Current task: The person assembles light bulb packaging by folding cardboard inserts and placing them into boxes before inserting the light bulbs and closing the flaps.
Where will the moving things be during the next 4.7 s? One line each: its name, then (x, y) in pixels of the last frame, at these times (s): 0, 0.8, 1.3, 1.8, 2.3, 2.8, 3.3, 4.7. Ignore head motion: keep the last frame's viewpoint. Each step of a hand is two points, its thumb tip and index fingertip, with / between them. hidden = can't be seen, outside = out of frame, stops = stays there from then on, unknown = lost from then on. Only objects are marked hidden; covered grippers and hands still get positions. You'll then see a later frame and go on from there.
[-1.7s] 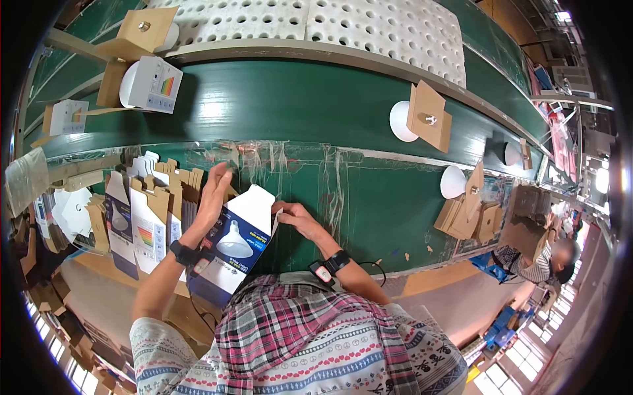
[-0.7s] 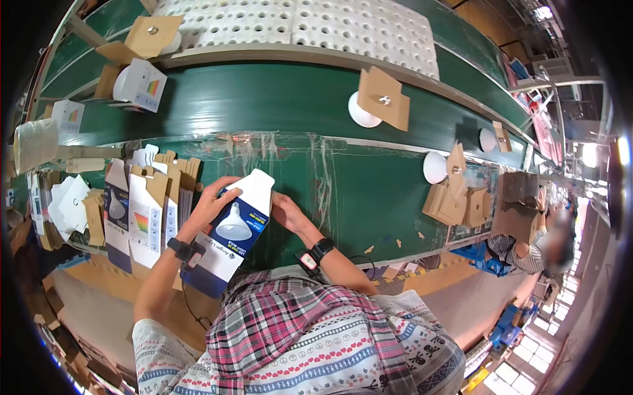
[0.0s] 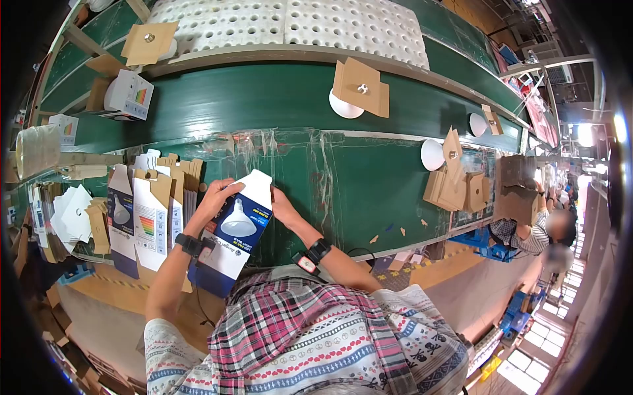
blue and white bulb box: (235, 227) (234, 234) (224, 231) (254, 220) (230, 212) (238, 199) (261, 214) (319, 172)
white bulb with cardboard insert: hidden hidden hidden (253, 217) (226, 198) (237, 196) hidden hidden
left hand: (241, 185)/(239, 194) (239, 182)/(236, 191) (190, 223)/(190, 238) (193, 179)/(199, 184) (189, 217)/(196, 217) (208, 226)/(216, 225) (210, 241)/(203, 209) (233, 221)/(219, 196)
right hand: (257, 200)/(254, 185) (250, 209)/(250, 205) (253, 170)/(250, 183) (303, 269)/(289, 220) (262, 231)/(243, 227) (266, 224)/(246, 213) (313, 193)/(302, 185) (346, 178)/(345, 168)

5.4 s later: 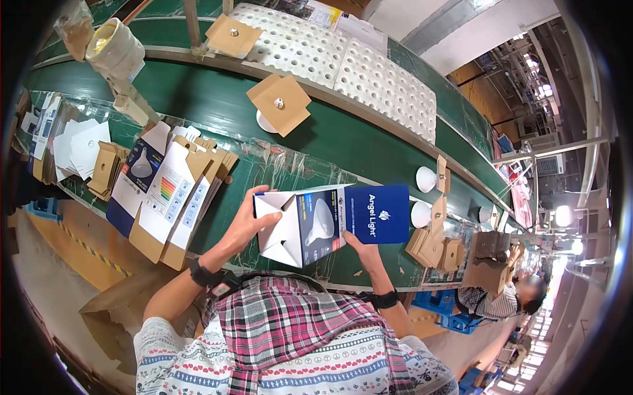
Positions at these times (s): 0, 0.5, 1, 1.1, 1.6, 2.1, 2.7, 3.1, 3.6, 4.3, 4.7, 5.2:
blue and white bulb box: (315, 223) (321, 210) (335, 184) (345, 171) (372, 124) (361, 112) (366, 120) (346, 119) (338, 116) (292, 86) stops
white bulb with cardboard insert: hidden hidden (334, 176) (343, 167) hidden hidden hidden hidden hidden (291, 83) stops
white bulb with cardboard insert: (277, 106) (277, 106) (277, 106) (277, 106) (259, 79) (278, 113) (293, 207) stops
left hand: (281, 216)/(267, 187) (284, 218)/(275, 178) (266, 172)/(268, 161) (263, 167)/(265, 158) (250, 95)/(251, 84) (264, 138)/(265, 130) (306, 159)/(297, 132) (307, 127)/(302, 113) (282, 121)/(288, 119) (156, 179)/(136, 160) (147, 172)/(126, 148) (135, 170)/(122, 151)
right hand: (345, 233)/(347, 223) (350, 223)/(349, 218) (339, 211)/(327, 194) (352, 198)/(347, 184) (391, 137)/(388, 132) (377, 125)/(376, 117) (384, 140)/(382, 133) (367, 144)/(364, 136) (365, 136)/(364, 131) (340, 129)/(332, 111) (192, 172)/(192, 159) (210, 168)/(212, 152)

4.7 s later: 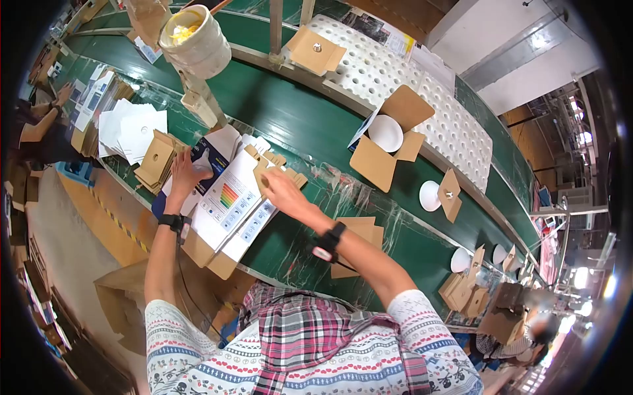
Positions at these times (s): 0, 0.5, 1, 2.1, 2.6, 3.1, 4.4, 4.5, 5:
blue and white bulb box: (216, 193) (216, 191) (223, 218) (323, 243) (318, 262) (317, 257) (312, 256) (313, 255) (312, 246)
white bulb with cardboard insert: (358, 245) (358, 245) (351, 244) (431, 258) stops
white bulb with cardboard insert: (441, 196) (441, 196) (441, 196) (441, 196) (441, 196) (420, 167) hidden hidden hidden
left hand: (207, 175)/(187, 145) (195, 171)/(182, 147) (201, 181)/(201, 156) (330, 238)/(334, 219) (329, 270)/(328, 229) (327, 255)/(318, 221) (325, 246)/(317, 222) (326, 245)/(318, 222) (311, 233)/(312, 222)
right hand: (264, 190)/(266, 177) (287, 192)/(292, 177) (347, 252)/(354, 242) (358, 242)/(360, 232) (362, 265)/(354, 261) (403, 169)/(405, 161) (323, 241)/(317, 234) (320, 243)/(315, 235) (374, 237)/(359, 238)

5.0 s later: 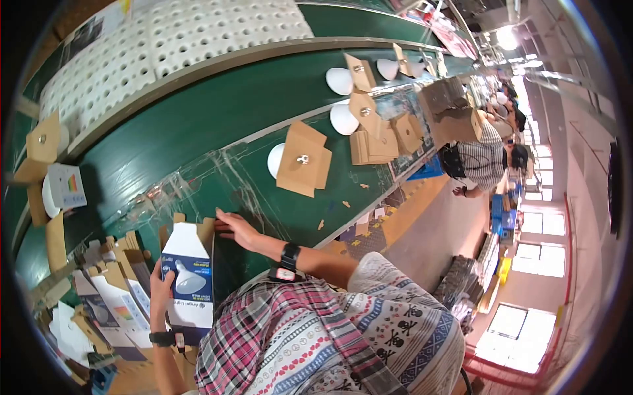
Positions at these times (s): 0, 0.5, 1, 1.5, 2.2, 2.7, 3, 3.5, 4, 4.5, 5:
blue and white bulb box: (188, 276) (181, 276) (179, 277) (177, 279) (181, 279) (181, 286) (186, 284) (182, 269) (105, 171) (86, 179) (86, 179)
blue and white bulb box: (111, 306) (111, 306) (111, 306) (111, 306) (111, 306) (111, 306) (111, 306) (111, 306) (111, 306) (111, 306) (121, 326)
white bulb with cardboard insert: hidden hidden hidden hidden hidden hidden (180, 286) (182, 271) (103, 176) (83, 179) (83, 179)
left hand: (172, 273)/(168, 258) (162, 266)/(157, 253) (163, 249)/(160, 234) (160, 240)/(168, 241) (165, 241)/(170, 251) (172, 313)/(165, 314) (131, 274)/(143, 285) (115, 261)/(137, 265) (104, 302)/(82, 300) (91, 304)/(81, 298) (90, 325)/(85, 323)
right hand: (219, 211)/(215, 219) (205, 213)/(191, 217) (195, 239)/(192, 239) (192, 246)/(184, 232) (188, 265)/(187, 258) (183, 244)/(188, 247) (185, 213)/(190, 218) (223, 264)/(204, 262) (149, 174)/(133, 178) (184, 160)/(164, 129) (208, 256)/(195, 252)

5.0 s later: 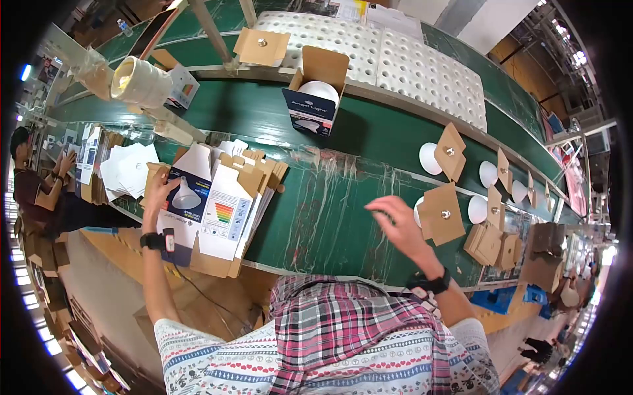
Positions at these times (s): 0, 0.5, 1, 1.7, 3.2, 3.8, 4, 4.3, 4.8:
blue and white bulb box: (205, 209) (270, 234) (308, 248) (301, 241) (301, 242) (296, 222) (310, 218) (304, 220) (309, 224)
white bulb with cardboard insert: (443, 154) (443, 154) (443, 154) (371, 170) hidden hidden hidden hidden hidden
left hand: (178, 180)/(173, 175) (266, 216)/(264, 198) (314, 238)/(301, 209) (299, 222)/(295, 201) (303, 223)/(297, 208) (286, 194)/(284, 186) (304, 188)/(298, 172) (312, 181)/(310, 184) (314, 179)/(316, 187)
right hand: (377, 217)/(372, 207) (322, 210)/(323, 199) (388, 215)/(378, 210) (377, 171)/(373, 167) (313, 224)/(309, 215) (336, 195)/(325, 194) (339, 186)/(328, 187) (331, 192)/(324, 192) (328, 199)/(328, 188)

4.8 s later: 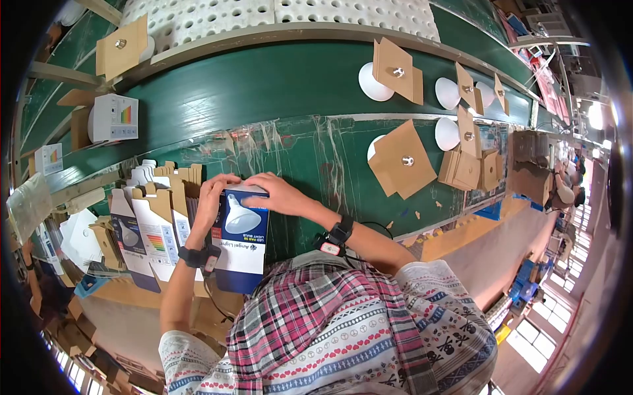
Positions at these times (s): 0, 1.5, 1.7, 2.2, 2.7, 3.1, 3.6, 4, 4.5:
blue and white bulb box: (241, 233) (250, 233) (250, 228) (191, 129) (139, 106) stops
blue and white bulb box: (142, 239) (142, 239) (142, 239) (142, 239) (141, 249) (165, 300) (249, 246) (254, 249) (261, 242)
white bulb with cardboard insert: hidden (251, 234) (248, 226) (186, 130) (136, 105) stops
left hand: (226, 179)/(234, 183) (196, 173)/(222, 188) (197, 181)/(224, 195) (136, 226)/(111, 225) (121, 234)/(106, 236) (126, 277)/(121, 261) (244, 253)/(230, 228) (251, 252)/(238, 229) (263, 257)/(232, 219)
right hand: (249, 197)/(248, 179) (293, 234)/(288, 199) (285, 260)/(266, 238) (228, 150)/(211, 145) (207, 137)/(178, 117) (198, 231)/(180, 211) (282, 208)/(274, 204) (293, 228)/(287, 220) (309, 227)/(294, 226)

